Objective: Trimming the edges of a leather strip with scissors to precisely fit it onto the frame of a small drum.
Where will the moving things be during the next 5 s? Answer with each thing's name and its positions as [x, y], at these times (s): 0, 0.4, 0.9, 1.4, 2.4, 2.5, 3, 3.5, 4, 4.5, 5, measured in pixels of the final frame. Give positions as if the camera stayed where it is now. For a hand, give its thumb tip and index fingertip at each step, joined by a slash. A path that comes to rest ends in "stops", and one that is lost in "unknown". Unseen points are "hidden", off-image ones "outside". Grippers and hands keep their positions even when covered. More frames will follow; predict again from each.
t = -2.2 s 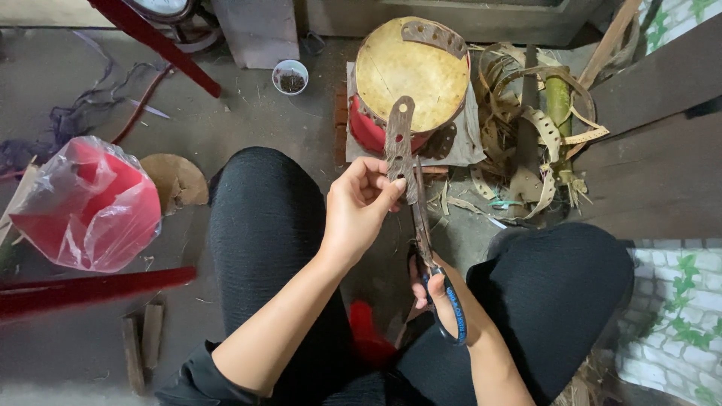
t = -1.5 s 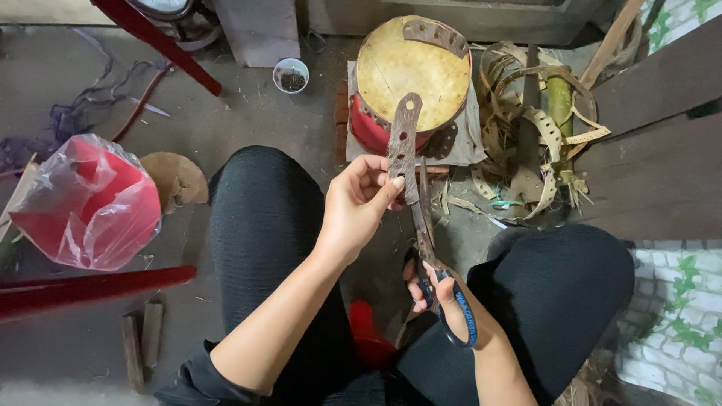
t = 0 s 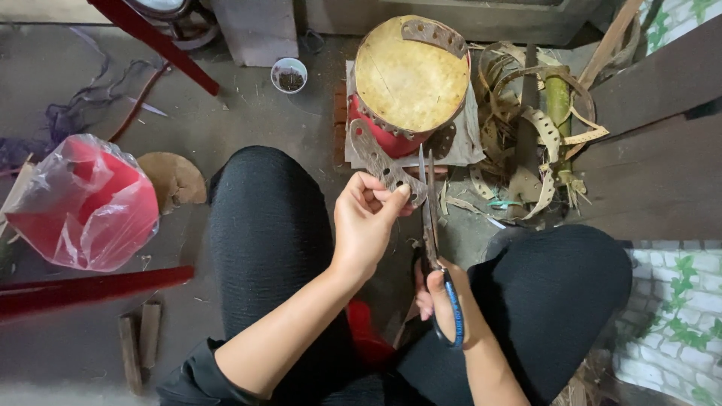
curved brown leather strip with holes: [384, 167] [391, 157] [392, 161] [393, 166] [396, 168] [398, 169] [400, 174] [403, 177] [408, 193] stops
left hand: [403, 192]/[385, 193] [398, 192]/[385, 186] [394, 196]/[379, 194] [395, 203]/[381, 198] [401, 200]/[393, 201] [397, 185]/[399, 207] [397, 191]/[398, 213] [400, 194]/[400, 217] [403, 203]/[401, 219] [404, 197]/[402, 218] [394, 187]/[395, 204]
right hand: [436, 273]/[420, 280] [440, 285]/[428, 290] [444, 290]/[430, 299] [436, 287]/[420, 299] [437, 283]/[423, 291] [440, 283]/[425, 291] [431, 281]/[415, 289] [442, 283]/[429, 293] [439, 286]/[413, 288] [430, 277]/[409, 284] [439, 281]/[426, 293]

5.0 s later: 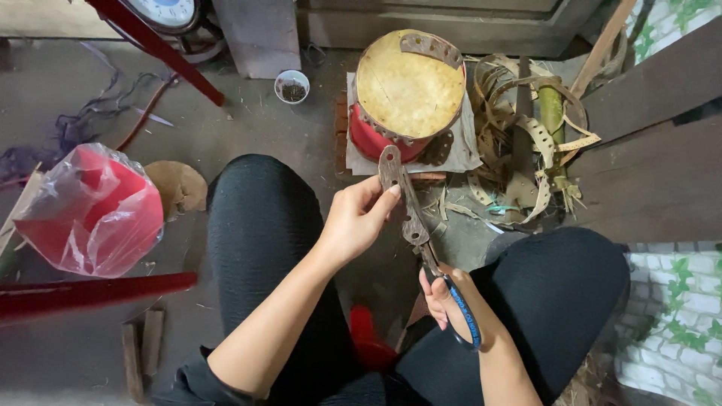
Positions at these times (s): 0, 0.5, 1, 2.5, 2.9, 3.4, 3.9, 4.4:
large scissors with black and blue handles: [429, 257] [424, 261] [429, 263] [432, 272] [434, 274] stops
curved brown leather strip with holes: [402, 196] [404, 201] [408, 204] [415, 220] [416, 223] [415, 223] [412, 229] [419, 231]
left hand: [393, 192]/[394, 208] [397, 194]/[400, 210] [400, 198]/[404, 212] [404, 202]/[409, 214] [406, 205]/[414, 214] [402, 199]/[395, 222] [401, 199]/[403, 217] [404, 201]/[408, 223]
right hand: [438, 282]/[426, 295] [428, 286]/[417, 295] [439, 283]/[421, 296] [432, 276]/[409, 287] [428, 277]/[424, 295] [434, 278]/[416, 292] [433, 282]/[414, 288] [406, 265]/[408, 252]

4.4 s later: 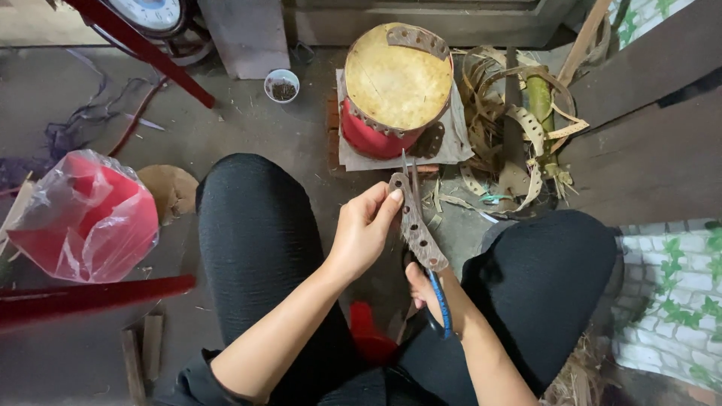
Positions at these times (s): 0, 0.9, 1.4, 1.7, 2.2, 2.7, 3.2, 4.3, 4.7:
large scissors with black and blue handles: [430, 271] [431, 265] [428, 260] [428, 259] [429, 259] [432, 250] [501, 197] [497, 180] [497, 170]
curved brown leather strip with holes: [412, 224] [407, 229] [409, 234] [409, 237] [411, 241] [415, 242] [421, 236] [393, 178] [395, 171]
left hand: [396, 195]/[401, 217] [395, 199]/[395, 215] [399, 204]/[403, 217] [399, 206]/[397, 225] [401, 209]/[400, 226] [406, 211]/[403, 231] [402, 241]/[410, 243] [381, 166]/[376, 187] [375, 150]/[386, 147]
right hand: [401, 259]/[402, 247] [426, 261]/[398, 274] [425, 260]/[401, 271] [425, 262]/[403, 271] [424, 264]/[405, 277] [427, 253]/[415, 275] [427, 239]/[448, 232] [421, 200]/[447, 203] [423, 199]/[449, 199]

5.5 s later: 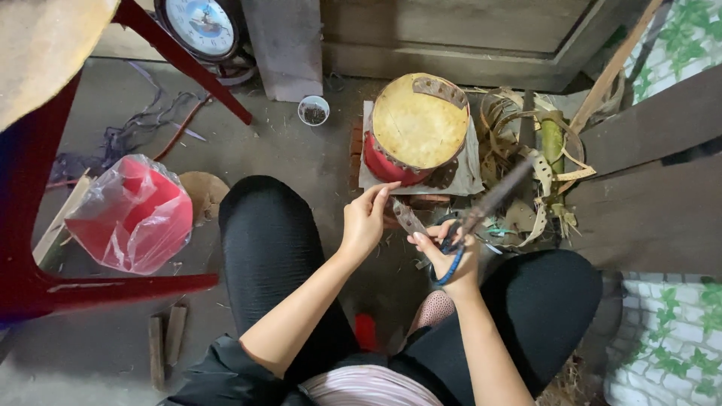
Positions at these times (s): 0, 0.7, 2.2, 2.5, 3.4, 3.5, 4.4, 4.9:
large scissors with black and blue handles: [474, 218] [460, 211] [492, 227] [491, 228] [487, 229] [478, 228] [430, 246] [426, 248]
curved brown leather strip with holes: [407, 219] [404, 214] [411, 213] [409, 212] [399, 206] [394, 205] [407, 203] [409, 206]
left hand: [385, 191]/[398, 185] [406, 211]/[399, 221] [391, 204]/[396, 201] [392, 204]/[393, 194] [387, 200]/[389, 200] [386, 195]/[387, 192] [418, 211]/[410, 188] [418, 211]/[411, 189]
right hand: [414, 234]/[439, 238] [423, 230]/[446, 237] [439, 226]/[460, 232] [438, 226]/[458, 230] [430, 231]/[450, 233] [437, 227]/[445, 239] [435, 245]/[414, 259] [430, 242]/[411, 259]

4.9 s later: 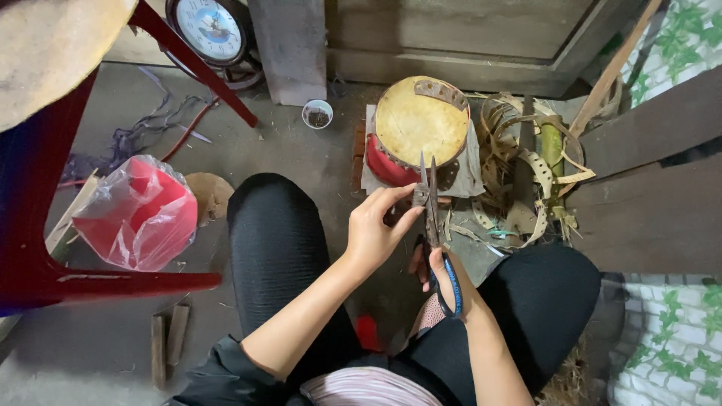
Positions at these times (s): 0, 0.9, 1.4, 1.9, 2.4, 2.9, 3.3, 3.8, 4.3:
large scissors with black and blue handles: [432, 228] [439, 219] [440, 221] [418, 235] [393, 257] [389, 269] stops
curved brown leather strip with holes: [411, 203] [409, 202] [390, 211] [364, 194] [370, 192] [375, 200] [388, 196] [423, 200] [400, 207]
left hand: [420, 208]/[413, 187] [421, 209]/[416, 189] [387, 181]/[402, 189] [350, 170]/[372, 165] [363, 188]/[362, 181] [369, 197]/[365, 195] [382, 191]/[376, 188] [397, 205]/[392, 203] [385, 205]/[381, 202]
right hand: [431, 239]/[412, 257] [442, 238]/[434, 274] [449, 239]/[434, 265] [409, 257]/[433, 273] [401, 273]/[404, 275] [446, 199]/[452, 202] [404, 213]/[402, 213] [450, 200]/[450, 207] [445, 203]/[445, 210]

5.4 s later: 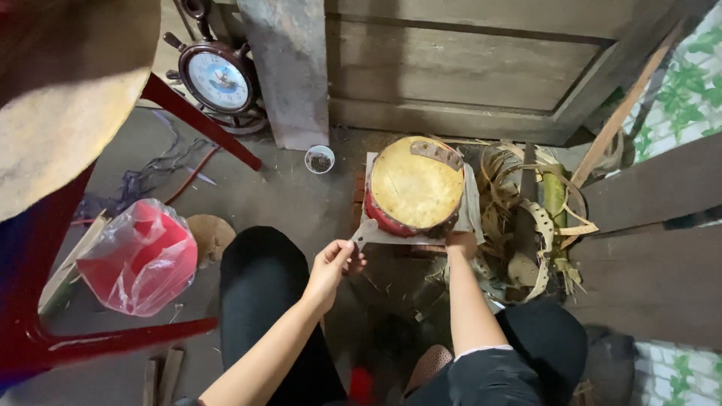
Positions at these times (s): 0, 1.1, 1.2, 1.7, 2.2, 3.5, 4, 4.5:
curved brown leather strip with holes: [359, 239] [358, 234] [358, 234] [364, 253] [372, 257] [377, 278] [389, 277] [450, 263]
curved brown leather strip with holes: [444, 232] [483, 211] [481, 208] [439, 255] [428, 270] [474, 235] [459, 230] [459, 230]
left hand: [350, 244]/[354, 250] [350, 241]/[353, 248] [356, 241]/[359, 245] [362, 263]/[361, 248] [368, 265]/[363, 244] [377, 283]/[379, 269] [385, 271]/[384, 267] [373, 268]/[376, 287]
right hand: [450, 229]/[450, 239] [476, 221]/[490, 218] [473, 222]/[482, 217] [440, 257]/[446, 249] [426, 264]/[436, 268] [478, 240]/[483, 240] [447, 240]/[447, 252] [451, 268]/[448, 265]

